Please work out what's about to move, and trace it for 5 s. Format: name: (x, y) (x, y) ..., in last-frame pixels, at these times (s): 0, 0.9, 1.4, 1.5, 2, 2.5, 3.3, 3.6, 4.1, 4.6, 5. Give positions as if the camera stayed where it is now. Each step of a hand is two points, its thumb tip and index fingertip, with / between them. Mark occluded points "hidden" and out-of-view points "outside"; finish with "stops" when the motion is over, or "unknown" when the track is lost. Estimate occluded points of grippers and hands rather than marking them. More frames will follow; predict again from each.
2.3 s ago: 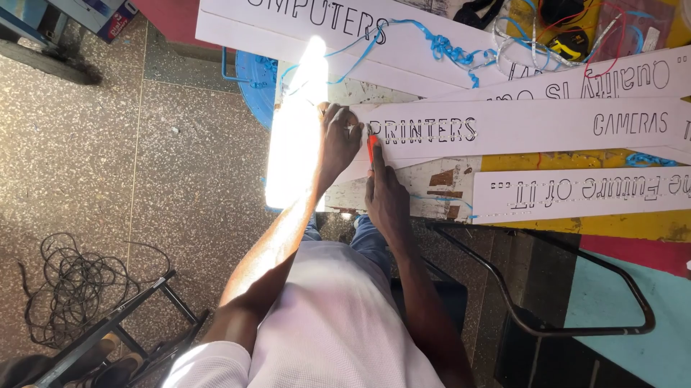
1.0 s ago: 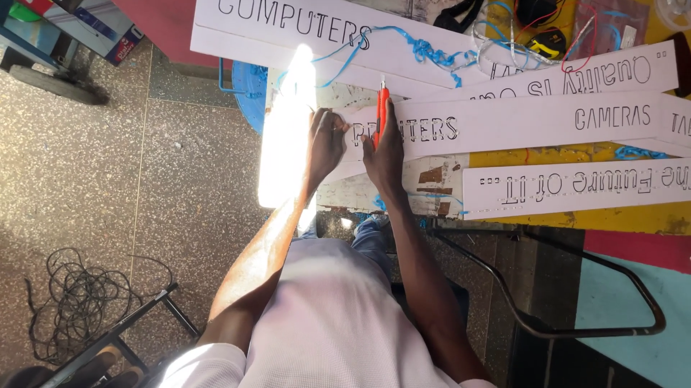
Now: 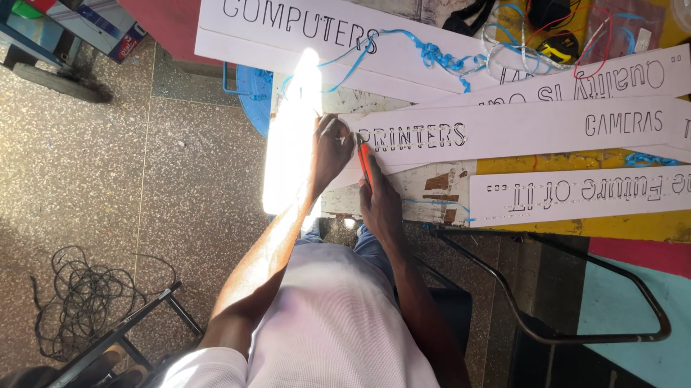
orange utility knife: (365, 162) (363, 160) (360, 158) (360, 161) (415, 166) (412, 157) (429, 161) (457, 148) (599, 28) (652, 73) (561, 81)
LED strip with peeling blue backing: (410, 40) (410, 43) (408, 39) (411, 42) (413, 43) (413, 38) (433, 41) (433, 41) (460, 64) (452, 67) (458, 64)
left hand: (351, 133)/(344, 136) (350, 132)/(344, 136) (351, 128)/(345, 135) (350, 128)/(345, 134) (367, 133)/(347, 129) (366, 147)/(348, 126) (395, 174)/(401, 164) (431, 165)/(432, 154) (457, 131)/(453, 121) (454, 157)/(427, 115) (441, 143)/(425, 113)
right hand: (360, 182)/(367, 155) (357, 186)/(365, 157) (358, 187)/(362, 156) (355, 190)/(359, 159) (390, 175)/(422, 147) (393, 172)/(415, 146) (411, 170)/(416, 154) (439, 156)/(444, 145) (562, 51)/(577, 38) (622, 82)/(638, 74) (552, 88)/(555, 88)

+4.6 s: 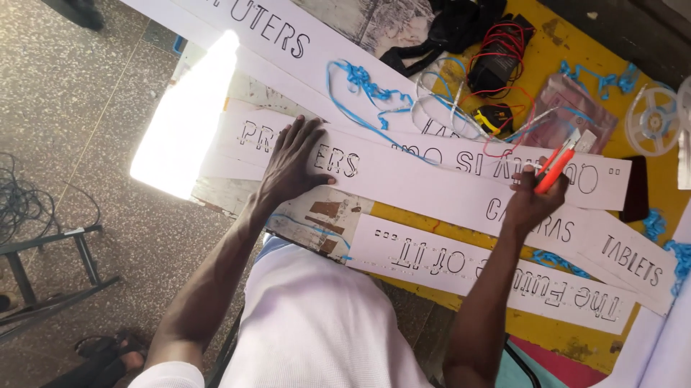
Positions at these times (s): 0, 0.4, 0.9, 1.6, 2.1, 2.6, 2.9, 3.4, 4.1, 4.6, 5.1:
orange utility knife: (556, 167) (462, 143) (358, 152) (355, 162) (344, 160) (352, 166) (353, 152) (356, 145) (364, 141) (405, 161) (429, 169)
white PRINTERS sign strip: (345, 163) (345, 163) (345, 163) (345, 163) (345, 163) (345, 163) (345, 163) (345, 163) (345, 163) (338, 167) (333, 180)
LED strip with peeling blue backing: (378, 97) (370, 92) (363, 87) (361, 87) (353, 87) (360, 88) (360, 87) (357, 86) (361, 87) (361, 88) (364, 95)
left hand: (338, 183)/(323, 132) (330, 165)/(324, 129) (330, 166)/(323, 132) (329, 166)/(322, 133) (326, 166)/(319, 133) (326, 166)/(319, 133) (326, 166)/(320, 132) (327, 166)/(321, 132) (326, 165)/(321, 129) (324, 171)/(323, 128) (318, 153)/(320, 149)
right hand: (528, 166)/(545, 164) (452, 147)/(456, 148) (366, 160)/(351, 142) (355, 173)/(353, 151) (345, 171)/(345, 156) (355, 181)/(352, 161) (367, 164)/(349, 143) (369, 149)/(349, 137) (382, 145)/(360, 135) (391, 174)/(408, 148) (411, 177)/(432, 155)

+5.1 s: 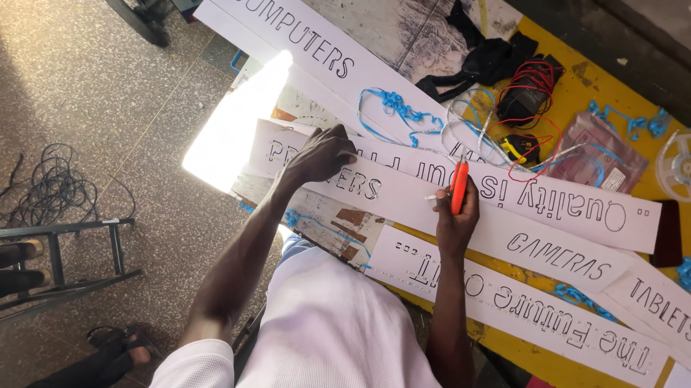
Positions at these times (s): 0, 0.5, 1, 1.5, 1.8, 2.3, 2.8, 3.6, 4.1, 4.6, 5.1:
orange utility knife: (459, 185) (497, 214) (471, 226) (516, 267) (481, 237) (448, 229) (476, 227) (528, 227) (466, 243) (447, 227) (447, 227)
white PRINTERS sign strip: (366, 186) (350, 176) (360, 176) (360, 176) (318, 155) (223, 103) stops
white CAMERAS sign strip: (503, 239) (499, 234) (488, 224) (474, 215) (453, 198) (372, 167) (363, 164) (383, 135) (371, 152) (390, 165) (389, 166)
white 'The Future of IT' sign strip: (511, 307) (511, 307) (511, 307) (511, 307) (511, 307) (511, 307) (511, 307) (511, 307) (511, 307) (510, 300) (548, 318)
LED strip with peeling blue backing: (404, 112) (407, 115) (411, 114) (415, 113) (413, 111) (404, 106) (395, 106) (389, 94) (404, 109) (411, 115) (423, 124)
left hand: (355, 161)/(356, 158) (350, 147)/(354, 134) (436, 230)/(443, 228) (415, 200)/(420, 196) (402, 191)/(408, 185) (378, 173)/(383, 165) (345, 149)/(343, 151) (364, 156)/(366, 140) (365, 174)/(367, 171) (393, 209)/(403, 185) (417, 222)/(428, 199)
right hand: (441, 190)/(463, 173) (483, 215)/(501, 205) (459, 230)/(472, 216) (513, 259)/(519, 257) (470, 237)/(479, 235) (437, 226)/(453, 216) (461, 234)/(486, 231) (510, 236)/(521, 224) (448, 235)/(466, 236) (376, 297)/(412, 251) (437, 277)/(449, 264)

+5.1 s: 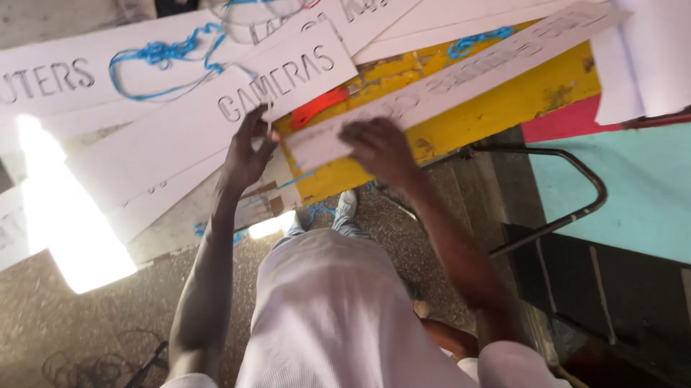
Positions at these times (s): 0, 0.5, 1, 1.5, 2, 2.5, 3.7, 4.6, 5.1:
orange utility knife: (321, 105) (321, 105) (321, 105) (321, 105) (321, 105) (321, 105) (392, 68) (406, 72) (406, 68)
white CAMERAS sign strip: (216, 115) (216, 111) (216, 111) (216, 111) (216, 111) (216, 111) (214, 119) (220, 128) (202, 129)
white 'The Future of IT' sign strip: (453, 84) (423, 74) (402, 83) (420, 89) (427, 118) (434, 100) (436, 115) stops
white 'Quality is Our...' sign strip: (362, 13) (362, 13) (362, 13) (362, 13) (362, 13) (362, 13) (362, 13) (280, 59) (316, 36)
LED strip with peeling blue backing: (167, 54) (163, 59) (162, 63) (156, 67) (152, 66) (138, 59) (165, 58) stops
left hand: (276, 133)/(265, 106) (208, 102)/(236, 78) (247, 109)/(259, 94) (235, 122)/(240, 105) (235, 115)/(243, 109) (189, 106)/(195, 104) (272, 117)/(258, 99) (275, 131)/(267, 121) (256, 115)/(255, 109)
right hand: (343, 153)/(336, 134) (315, 129)/(316, 115) (409, 134)/(428, 126) (385, 115)/(396, 107) (395, 128)/(416, 125) (386, 124)/(430, 111) (395, 67)/(390, 47) (318, 70)/(319, 64) (374, 82)/(375, 66)

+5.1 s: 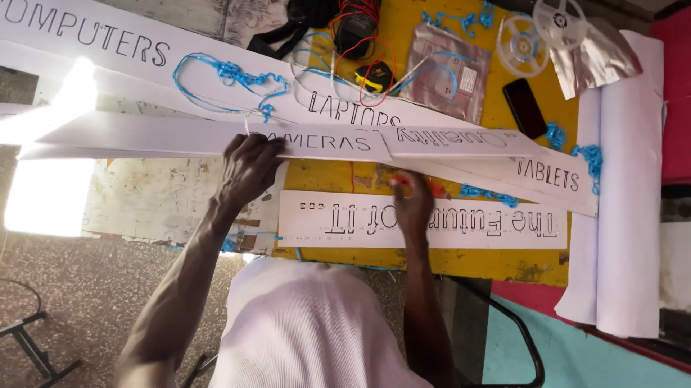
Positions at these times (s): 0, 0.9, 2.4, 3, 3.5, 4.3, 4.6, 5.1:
orange utility knife: (421, 185) (421, 171) (430, 117) stops
white CAMERAS sign strip: (232, 140) (251, 173) (261, 173) (261, 173) (252, 173) (256, 173) stops
white 'Quality is Our...' sign strip: (367, 131) (365, 186) stops
LED strip with peeling blue backing: (238, 78) (251, 85) (242, 93) (233, 90) (268, 103) (305, 123) stops
left hand: (283, 154)/(286, 150) (292, 203)/(296, 188) (326, 186)/(332, 144) (332, 185)/(343, 165) (266, 179)/(271, 168) (263, 170)/(264, 160) (268, 176)/(265, 163) (275, 179)/(272, 164)
right hand: (391, 181)/(398, 170) (425, 180)/(423, 156) (321, 169)/(319, 160) (333, 149)/(333, 152) (593, 67)/(570, 69) (284, 185)/(283, 185) stops

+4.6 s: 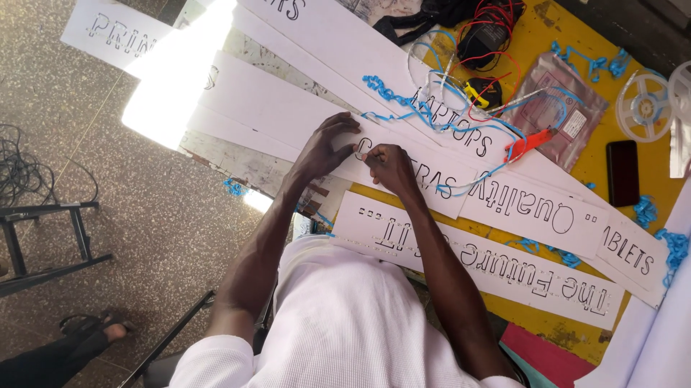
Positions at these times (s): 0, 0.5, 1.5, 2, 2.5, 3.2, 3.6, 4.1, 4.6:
white CAMERAS sign strip: (342, 141) (343, 141) (342, 139) (345, 141) (338, 142) (290, 122) stops
left hand: (357, 147)/(359, 134) (358, 152)/(361, 137) (357, 150)/(357, 141) (371, 178)/(383, 165) (364, 180)/(370, 167) (304, 154)/(312, 137) (307, 151)/(298, 123) (308, 149)/(304, 129) (310, 150)/(309, 134)
right hand: (366, 161)/(364, 162) (364, 161)/(362, 161) (403, 173)/(400, 165) (396, 176)/(399, 172) (396, 183)/(391, 167) (457, 176)/(462, 165) (355, 162)/(356, 161) (372, 165)/(377, 169) (373, 169)/(379, 174)

